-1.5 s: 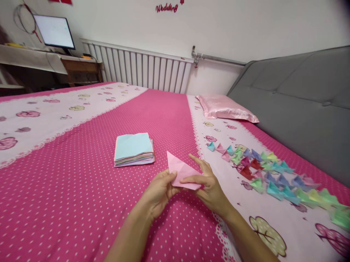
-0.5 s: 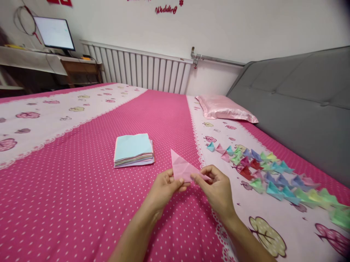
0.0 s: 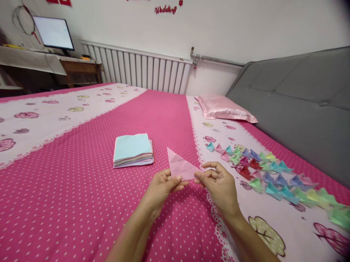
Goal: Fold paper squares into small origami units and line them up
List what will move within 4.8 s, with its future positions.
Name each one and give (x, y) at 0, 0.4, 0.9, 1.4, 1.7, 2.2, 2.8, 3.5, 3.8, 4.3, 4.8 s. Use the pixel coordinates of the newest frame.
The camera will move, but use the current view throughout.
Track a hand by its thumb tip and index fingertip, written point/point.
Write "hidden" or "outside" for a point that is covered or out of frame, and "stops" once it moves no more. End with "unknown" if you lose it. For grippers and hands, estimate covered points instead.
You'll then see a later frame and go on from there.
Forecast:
pink folded origami paper: (182, 167) (184, 167) (185, 167) (185, 168) (184, 168) (190, 176) (196, 178) (193, 179) (198, 185) (197, 181) (198, 182)
left hand: (185, 176)/(185, 172) (189, 178)/(189, 178) (190, 177)/(190, 179) (190, 179)/(189, 180) (188, 178)/(187, 178) (188, 178)/(190, 181) (190, 179)/(188, 183) (184, 172)/(185, 180) (188, 176)/(188, 184) (188, 175)/(187, 181) (188, 174)/(188, 178)
right hand: (198, 172)/(203, 166) (197, 172)/(201, 165) (190, 177)/(190, 182) (206, 169)/(207, 175) (221, 162)/(220, 163) (211, 170)/(204, 163) (198, 175)/(196, 170) (202, 171)/(197, 168) (209, 165)/(206, 175) (195, 177)/(190, 169) (187, 184)/(187, 176)

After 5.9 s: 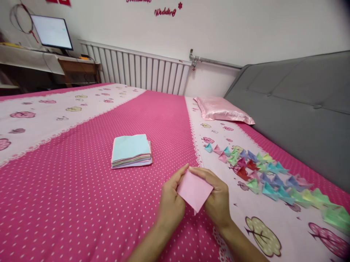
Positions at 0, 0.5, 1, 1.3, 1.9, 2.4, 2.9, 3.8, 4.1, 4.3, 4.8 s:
pink folded origami paper: (195, 190) (190, 180) (189, 180) (193, 190) (197, 192) (186, 178) (183, 190) (190, 177) (189, 175) (183, 173) (185, 183)
left hand: (190, 186)/(189, 165) (184, 183)/(183, 162) (186, 175)/(181, 159) (194, 181)/(193, 167) (190, 178)/(189, 195) (184, 173)/(184, 176) (183, 172)/(186, 184) (179, 171)/(184, 164) (180, 177)/(184, 166) (162, 163)/(174, 155) (183, 174)/(184, 161)
right hand: (196, 181)/(191, 170) (202, 180)/(189, 166) (199, 185)/(194, 163) (197, 177)/(192, 173) (201, 173)/(196, 168) (195, 173)/(191, 170) (190, 181)/(188, 185) (201, 170)/(198, 166) (201, 169)/(199, 165) (197, 172)/(194, 168) (198, 177)/(200, 157)

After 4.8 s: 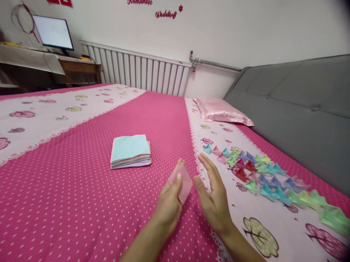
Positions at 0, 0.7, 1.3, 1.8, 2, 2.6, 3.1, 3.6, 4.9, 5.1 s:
pink folded origami paper: (183, 183) (181, 188) (197, 198) outside outside stops
left hand: (182, 175)/(182, 162) (173, 182)/(183, 169) (178, 191)/(169, 172) outside/(111, 233) outside/(81, 258) outside outside outside/(92, 253) outside outside
right hand: (197, 178)/(198, 158) (180, 202)/(187, 173) (201, 202)/(198, 192) outside outside outside outside outside outside outside

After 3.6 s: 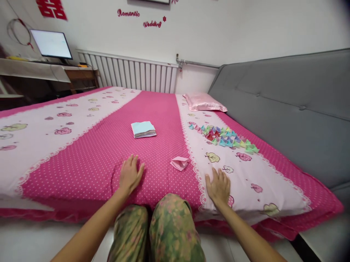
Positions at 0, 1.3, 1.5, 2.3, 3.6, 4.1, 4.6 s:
pink folded origami paper: (180, 163) (180, 163) (180, 163) (180, 163) (179, 160) (174, 168) (174, 166)
left hand: (145, 164)/(140, 156) (193, 176)/(190, 164) (191, 179)/(189, 167) (190, 180)/(188, 167) (171, 158)/(168, 153) (172, 162)/(171, 159) (171, 161)/(171, 157)
right hand: (208, 175)/(215, 168) (209, 175)/(216, 167) (209, 175)/(216, 168) (208, 178)/(213, 169) (181, 157)/(180, 155) (174, 159)/(172, 159) (175, 160)/(175, 158)

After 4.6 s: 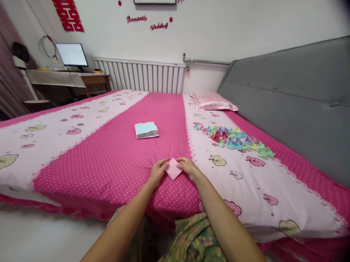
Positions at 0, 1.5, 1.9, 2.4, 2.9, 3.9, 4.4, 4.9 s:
pink folded origami paper: (173, 169) (173, 165) (173, 165) (174, 166) (166, 163) (167, 167) (168, 168) (170, 168)
left hand: (170, 164)/(171, 159) (176, 173)/(174, 162) (176, 176)/(169, 164) (169, 163)/(164, 156) (164, 157)/(167, 160) (165, 164)/(166, 165) (167, 167)/(171, 166) (167, 166)/(170, 166)
right hand: (175, 162)/(175, 160) (170, 169)/(174, 159) (172, 169)/(178, 159) (179, 166)/(180, 158) (171, 159)/(174, 154) (175, 171)/(172, 164) stops

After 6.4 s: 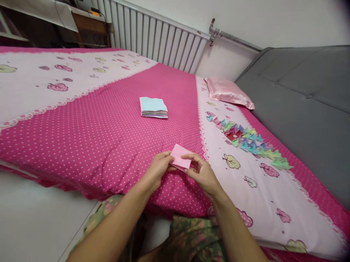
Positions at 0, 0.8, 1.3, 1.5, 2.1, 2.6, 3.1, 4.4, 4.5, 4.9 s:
pink folded origami paper: (181, 158) (187, 163) (187, 162) (187, 162) (185, 164) (189, 169) (186, 167) (189, 162) (188, 161) (187, 157)
left hand: (176, 160)/(181, 157) (186, 161)/(189, 163) (188, 161)/(189, 164) (188, 160)/(188, 164) (184, 157)/(183, 167) (190, 163)/(185, 167) (182, 155)/(182, 161) (187, 168)/(186, 169) (185, 167)/(185, 168) (181, 158)/(178, 165)
right hand: (185, 170)/(182, 158) (187, 162)/(188, 162) (189, 160)/(197, 154) (191, 159)/(196, 154) (192, 157)/(191, 152) (192, 158)/(192, 155) (192, 158)/(193, 158) (193, 160)/(190, 160) (195, 158)/(190, 160) (198, 154)/(191, 160)

